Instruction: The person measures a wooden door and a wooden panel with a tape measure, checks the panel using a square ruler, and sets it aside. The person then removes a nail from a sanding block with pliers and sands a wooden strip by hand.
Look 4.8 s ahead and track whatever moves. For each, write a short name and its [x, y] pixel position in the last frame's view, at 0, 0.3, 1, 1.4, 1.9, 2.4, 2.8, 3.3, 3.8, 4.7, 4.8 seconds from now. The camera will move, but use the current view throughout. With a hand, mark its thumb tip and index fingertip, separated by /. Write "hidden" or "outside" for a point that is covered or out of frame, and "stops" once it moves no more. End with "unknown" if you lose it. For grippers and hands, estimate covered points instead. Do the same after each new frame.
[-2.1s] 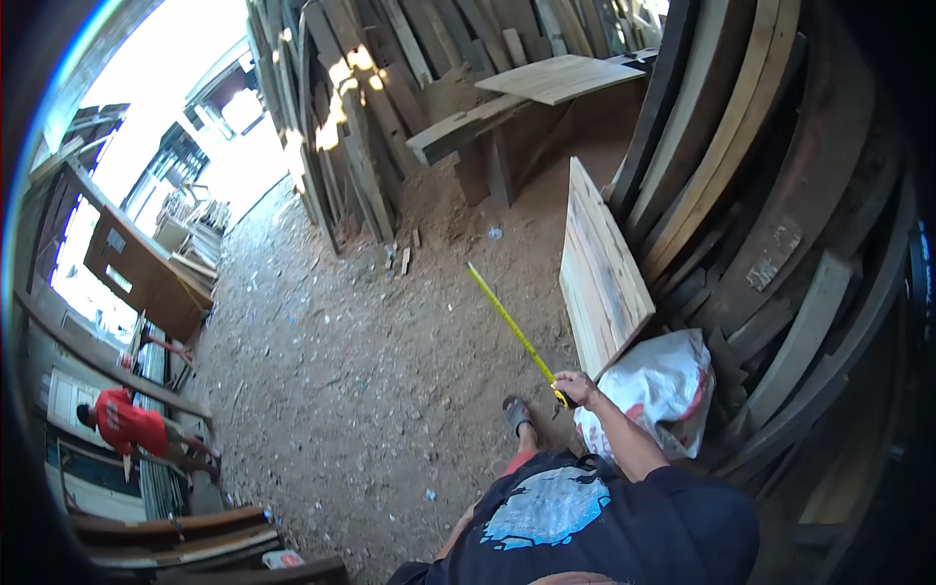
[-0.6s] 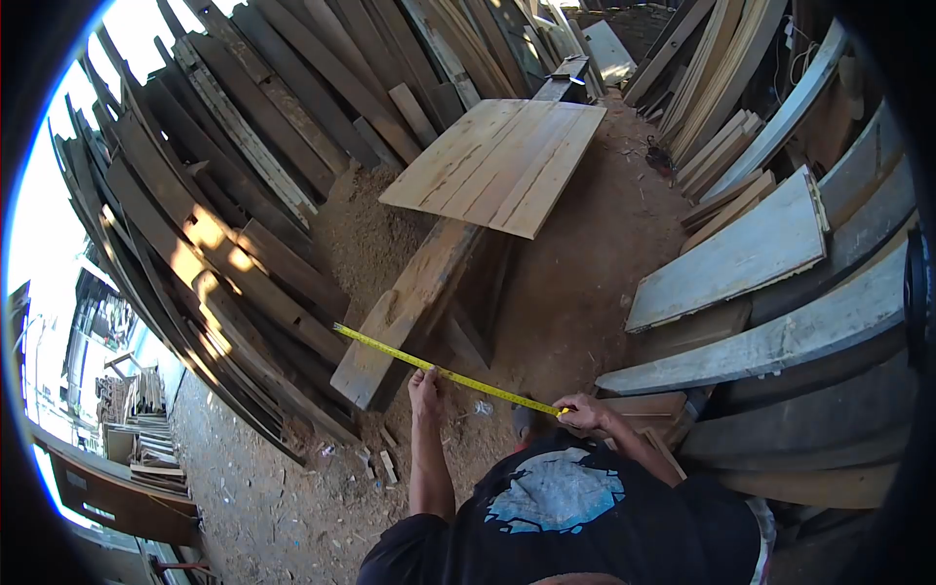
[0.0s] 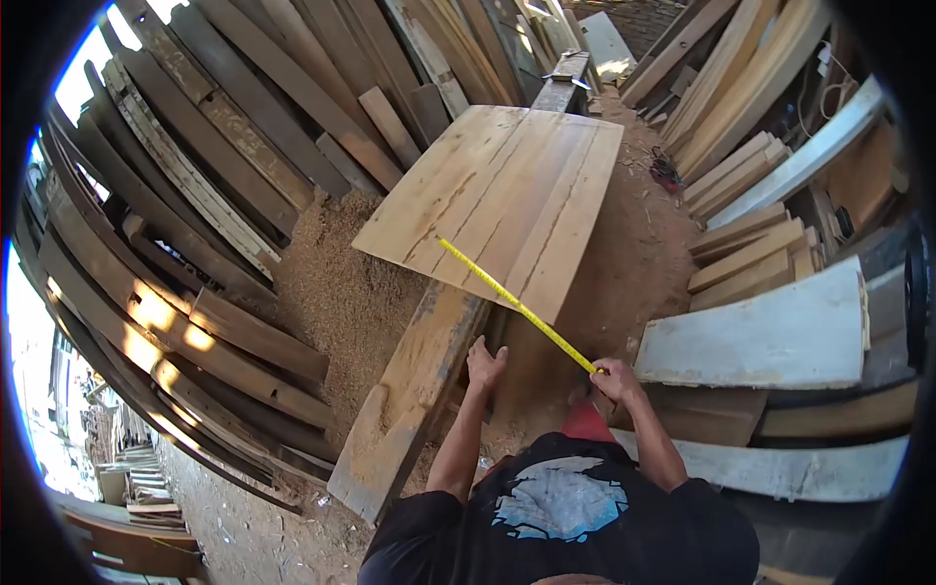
yellow tape measure: [600, 374] [554, 277] [515, 248] [595, 274] [605, 280] [602, 274] [601, 242] [607, 185] [593, 161] [594, 103] [593, 103]
left hand: [502, 347]/[477, 336] [509, 297]/[508, 312] [508, 291]/[501, 296] [511, 293]/[504, 302] [513, 292]/[505, 304] [512, 298]/[501, 305] [504, 301]/[503, 311] [504, 306]/[501, 332] [509, 304]/[506, 325] [581, 192]/[564, 200] [586, 185]/[567, 191]
right hand: [591, 377]/[592, 371] [547, 279]/[551, 278] [509, 250]/[512, 250] [590, 277]/[591, 271] [601, 284]/[602, 276] [599, 279]/[599, 271] [597, 242]/[594, 244] [607, 187]/[600, 190] [596, 160]/[589, 165] [597, 103]/[589, 105] [597, 103]/[589, 105]

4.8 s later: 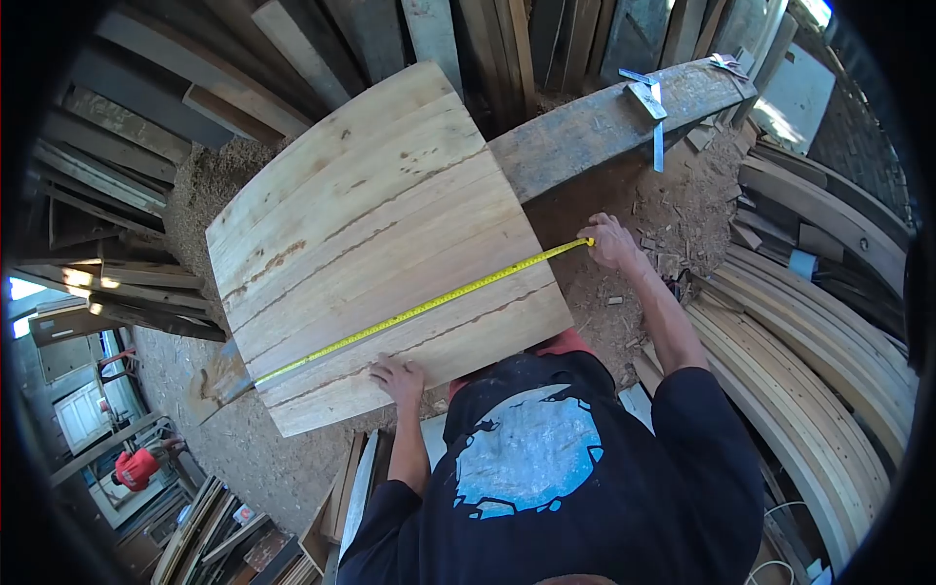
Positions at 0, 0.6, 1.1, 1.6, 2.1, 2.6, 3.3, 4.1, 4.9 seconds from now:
yellow tape measure: [591, 241] [590, 244] [566, 249] [559, 227] [569, 245] [583, 272] [583, 276] [570, 251] [471, 81]
left hand: [405, 364]/[374, 356] [411, 361]/[380, 355] [410, 338]/[378, 331] [441, 341]/[406, 337] [461, 337]/[425, 337] [495, 350]/[457, 346] [496, 351]/[459, 345] [487, 323]/[448, 319] [421, 214]/[385, 230]
right hand: [595, 249]/[582, 236] [596, 252]/[581, 238] [568, 251]/[557, 247] [562, 232]/[552, 228] [573, 249]/[563, 245] [587, 278]/[575, 270] [586, 283]/[575, 276] [569, 256]/[560, 255] [472, 84]/[461, 81]

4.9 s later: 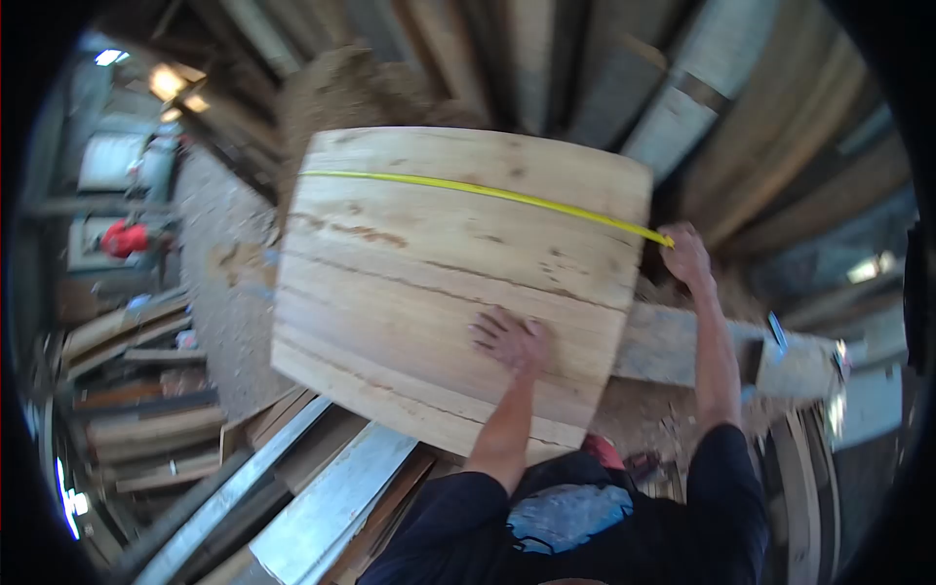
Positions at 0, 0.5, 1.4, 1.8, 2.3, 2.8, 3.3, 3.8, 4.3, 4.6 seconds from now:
yellow tape measure: [668, 241] [676, 224] [672, 218] [681, 196] [680, 190] [678, 189] [678, 189] [678, 189] [613, 305] [627, 343]
right hand: [666, 245]/[660, 231] [675, 231]/[670, 214] [672, 220]/[667, 211] [682, 200]/[676, 183] [679, 197]/[675, 181] [678, 198]/[674, 180] [679, 197]/[675, 179] [677, 197]/[673, 180] [611, 310]/[606, 295] [620, 344]/[619, 334]

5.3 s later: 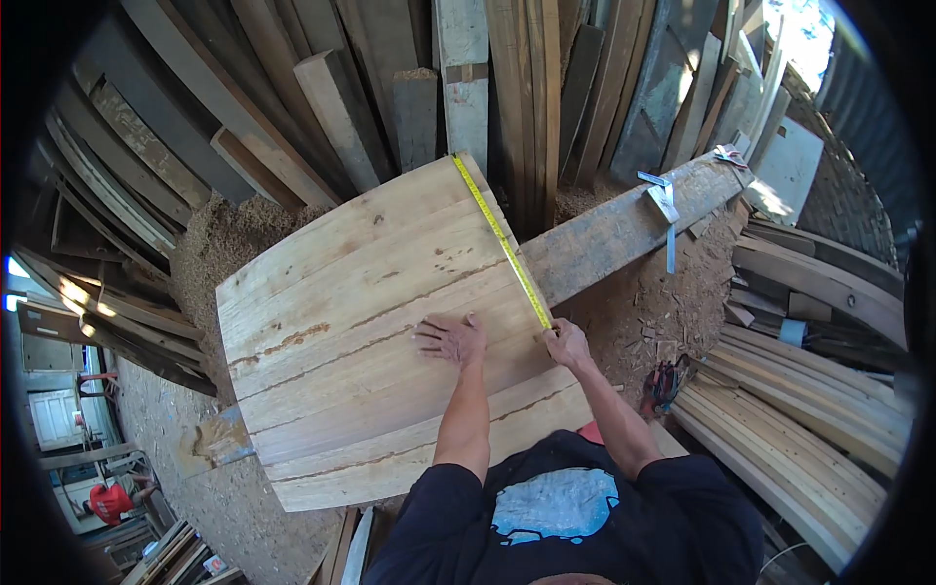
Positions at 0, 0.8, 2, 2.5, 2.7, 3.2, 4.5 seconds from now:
yellow tape measure: [553, 331] [581, 449] [581, 427] [601, 437] [612, 433] [651, 390] [621, 226]
left hand: [470, 317]/[425, 318] [465, 339]/[441, 312] [463, 352]/[441, 321] [464, 381]/[441, 354] [463, 382]/[441, 354] [489, 366]/[450, 356] [577, 369]/[528, 347]
right hand: [547, 331]/[552, 327] [578, 453]/[587, 440] [580, 433]/[580, 418] [599, 437]/[600, 429] [611, 421]/[611, 420] [652, 370]/[647, 383] [623, 229]/[637, 211]

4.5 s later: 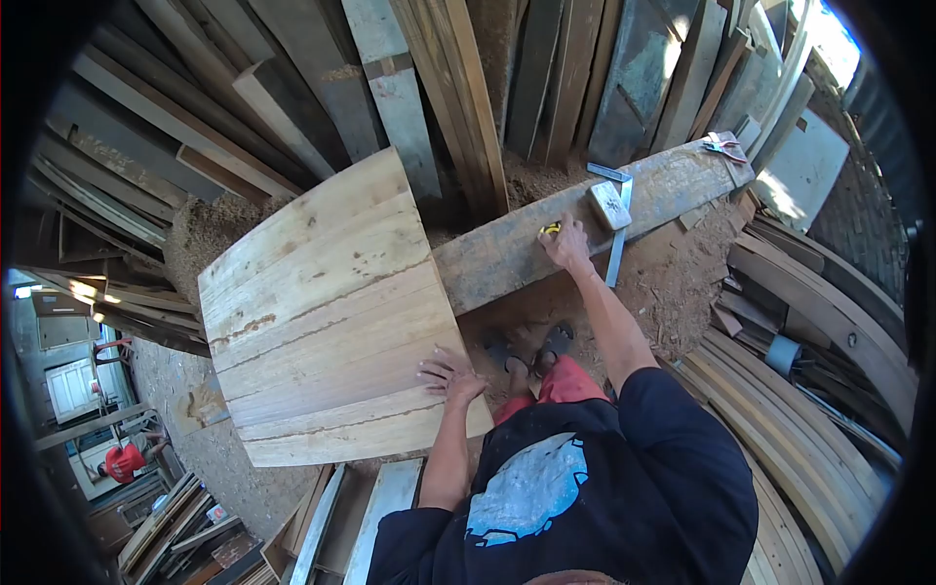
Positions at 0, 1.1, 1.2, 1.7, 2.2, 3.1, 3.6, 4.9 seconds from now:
metal square ruler: [620, 227] [641, 215] [599, 242] [448, 393] [505, 446] [486, 392] stops
left hand: [482, 379]/[432, 353] [478, 372]/[455, 335] [473, 365]/[450, 330] [382, 391]/[411, 396] [473, 477]/[475, 472] [430, 396]/[433, 382] stops
right hand: [547, 237]/[571, 215] [634, 270]/[633, 284] [607, 303]/[609, 317] [484, 447]/[505, 452] [499, 495]/[520, 478] [480, 435]/[480, 438] stops

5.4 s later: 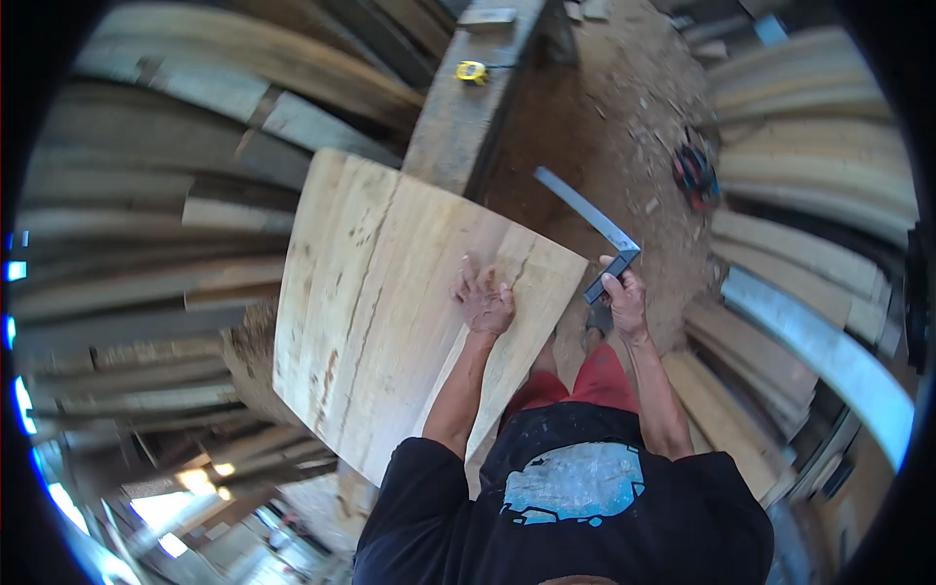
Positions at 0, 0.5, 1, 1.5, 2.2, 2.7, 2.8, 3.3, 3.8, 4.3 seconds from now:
metal square ruler: [603, 225] [443, 351] [402, 506] [402, 499] [405, 497] [406, 496] [406, 494] [403, 508] [359, 481] [511, 319]
left hand: [506, 287]/[488, 266] [469, 389]/[471, 381] [434, 515]/[433, 515] [428, 512]/[427, 508] [430, 509]/[430, 507] [431, 508]/[430, 504] [432, 507]/[431, 503] [427, 520]/[426, 517] [388, 503]/[391, 503] [465, 407]/[440, 397]
right hand: [601, 277]/[599, 270] [482, 402]/[470, 388] [400, 436]/[379, 415] [402, 424]/[380, 405] [402, 421]/[379, 402] [402, 423]/[381, 403] [402, 425]/[381, 404] [401, 429]/[380, 405] [413, 486]/[401, 466] [528, 394]/[534, 386]

